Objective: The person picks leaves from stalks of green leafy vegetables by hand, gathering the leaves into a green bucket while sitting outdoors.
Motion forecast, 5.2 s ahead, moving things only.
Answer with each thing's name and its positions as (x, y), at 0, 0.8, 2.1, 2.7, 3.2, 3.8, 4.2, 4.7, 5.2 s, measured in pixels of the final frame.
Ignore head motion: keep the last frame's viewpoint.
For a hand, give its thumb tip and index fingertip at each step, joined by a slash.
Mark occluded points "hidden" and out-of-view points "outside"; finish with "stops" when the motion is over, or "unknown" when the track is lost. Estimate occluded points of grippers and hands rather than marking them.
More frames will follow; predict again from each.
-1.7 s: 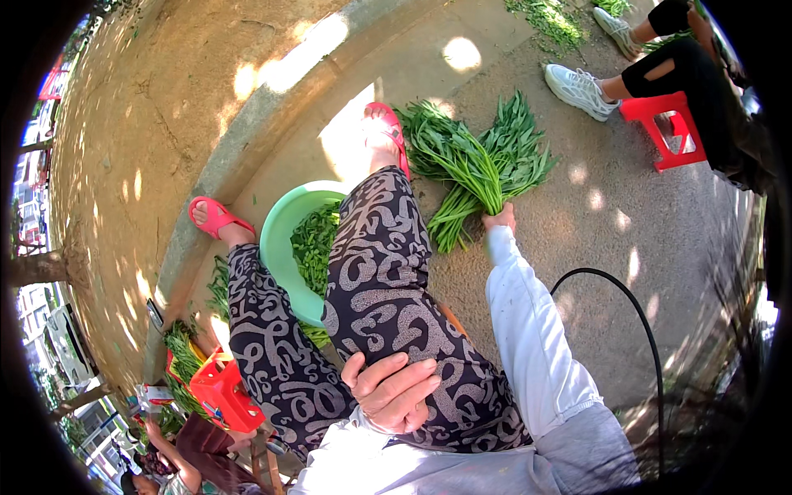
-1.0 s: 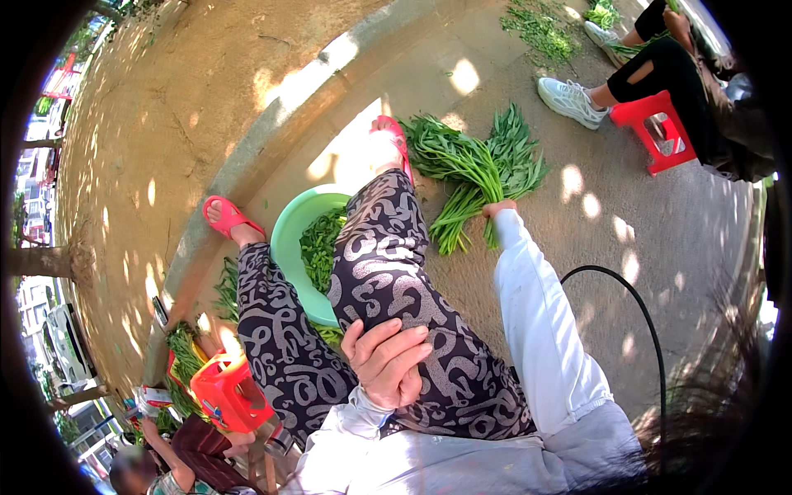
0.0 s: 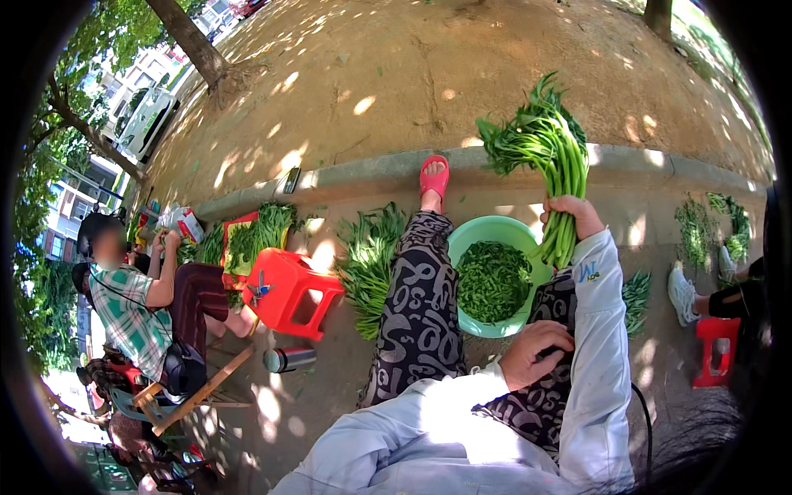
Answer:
bunch of leafy green stalks: (557, 167) (463, 251) (462, 275) (457, 277) (471, 274) (459, 274) (471, 275) (457, 273) (474, 273)
left hand: (555, 353)/(565, 343) (481, 280)/(487, 275) (472, 293)/(475, 281) (470, 292)/(472, 281) (475, 293)/(480, 278) (468, 286)/(469, 277) (473, 287)/(474, 275) (471, 286)/(470, 279) (475, 286)/(477, 274)
right hand: (555, 200)/(546, 205) (483, 314)/(497, 284) (518, 278)/(525, 279) (555, 264)/(553, 259) (488, 299)/(494, 294) (540, 264)/(535, 261) (493, 290)/(502, 280) (549, 261)/(539, 259) (481, 296)/(487, 287)

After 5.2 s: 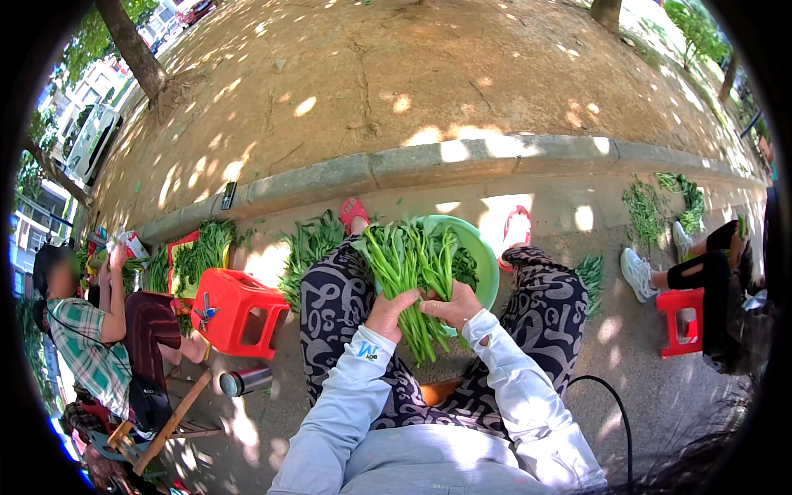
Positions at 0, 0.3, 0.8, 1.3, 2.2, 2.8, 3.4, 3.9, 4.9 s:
bunch of leafy green stalks: (412, 278) (412, 280) (417, 274) (413, 276) (410, 271) (416, 281) (424, 279) (466, 264) (487, 257)
right hand: (421, 302)/(427, 292) (452, 285)/(443, 282) (430, 302)/(432, 294) (465, 269)/(464, 265) (517, 245)/(509, 244) (424, 308)/(425, 296) (438, 292)/(436, 290) (449, 282)/(454, 278) (467, 267)/(472, 256)

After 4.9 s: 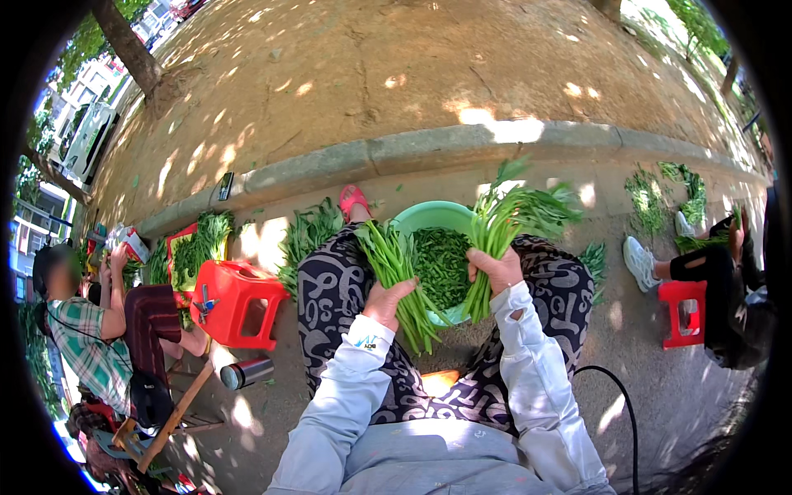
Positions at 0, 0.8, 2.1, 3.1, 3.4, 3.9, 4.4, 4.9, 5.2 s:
bunch of leafy green stalks: (489, 244) (516, 238) (496, 244) (480, 240) (426, 268) (435, 267) (430, 269) (434, 267) (428, 271)
left hand: (413, 283)/(410, 269) (407, 280)/(404, 272) (407, 284)/(409, 276) (412, 282)/(409, 272) (419, 285)/(419, 272) stops
right hand: (468, 253)/(473, 243) (508, 231)/(508, 228) (476, 255)/(478, 247) (456, 267)/(456, 259) (425, 299)/(425, 271) (430, 288)/(430, 262) (422, 299)/(422, 266) (426, 295)/(428, 267) (425, 298)/(423, 273)

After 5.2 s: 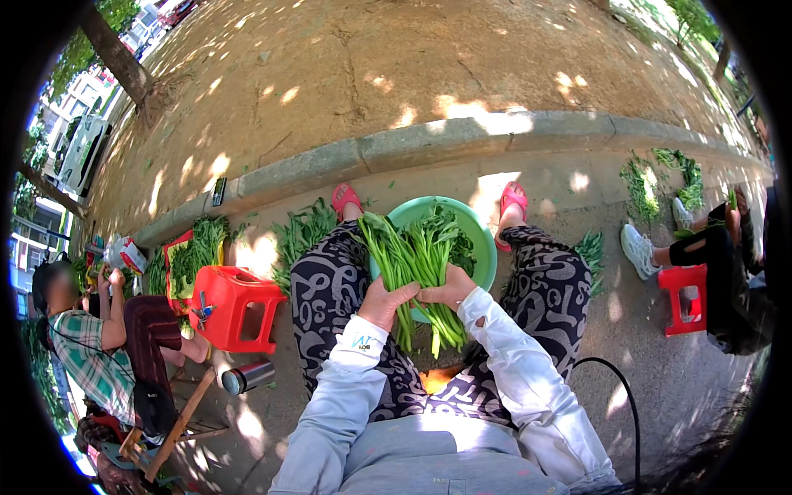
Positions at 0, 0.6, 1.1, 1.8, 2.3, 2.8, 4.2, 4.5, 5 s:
bunch of leafy green stalks: (422, 267) (495, 225) (420, 266) (474, 235) (425, 258) (459, 242) (459, 244) (425, 257) (437, 250)
left hand: (417, 286)/(414, 271) (403, 278)/(395, 266) (415, 282)/(409, 266) (399, 273)/(403, 261) (411, 283)/(412, 272) (409, 279)/(408, 268) (400, 273)/(411, 262) (414, 282)/(418, 267) (413, 280)/(410, 265)
right hand: (420, 294)/(417, 269) (477, 244)/(475, 236) (418, 301)/(413, 271) (453, 259)/(456, 254) (422, 286)/(420, 264) (442, 269)/(444, 254) (444, 271)/(446, 251) (425, 289)/(421, 256) (433, 275)/(435, 250)

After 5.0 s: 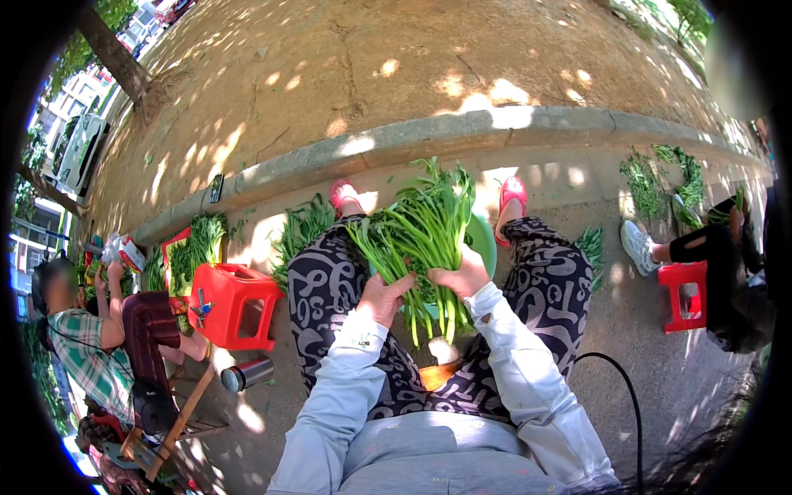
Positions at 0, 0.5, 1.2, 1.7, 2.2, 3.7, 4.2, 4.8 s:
bunch of leafy green stalks: (436, 245) (453, 243) (431, 253) (460, 237) (427, 251) (433, 254) (428, 255) (423, 257)
right hand: (432, 271)/(433, 245) (439, 263)/(442, 246) (425, 281)/(429, 252) (446, 260)/(450, 238) (420, 284)/(415, 253) (422, 278)/(422, 249) (417, 279)/(417, 251) (411, 276)/(408, 249)

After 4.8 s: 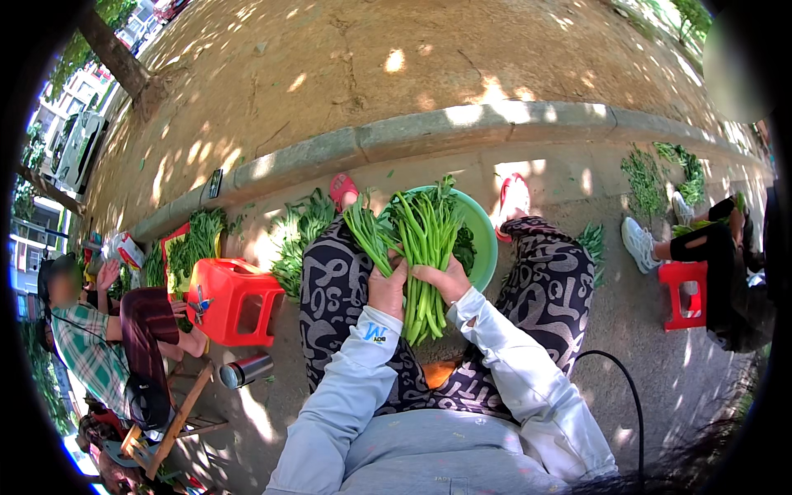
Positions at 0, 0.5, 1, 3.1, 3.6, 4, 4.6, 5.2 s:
left hand: (407, 257)/(405, 244) (385, 252)/(407, 237) (401, 260)/(406, 253) unknown
right hand: (416, 271)/(413, 243) (410, 277)/(415, 241) (438, 263)/(419, 250) (425, 273)/(412, 263) (421, 272)/(410, 262) (421, 276)/(414, 266) (413, 277)/(403, 260) (417, 274)/(409, 253)

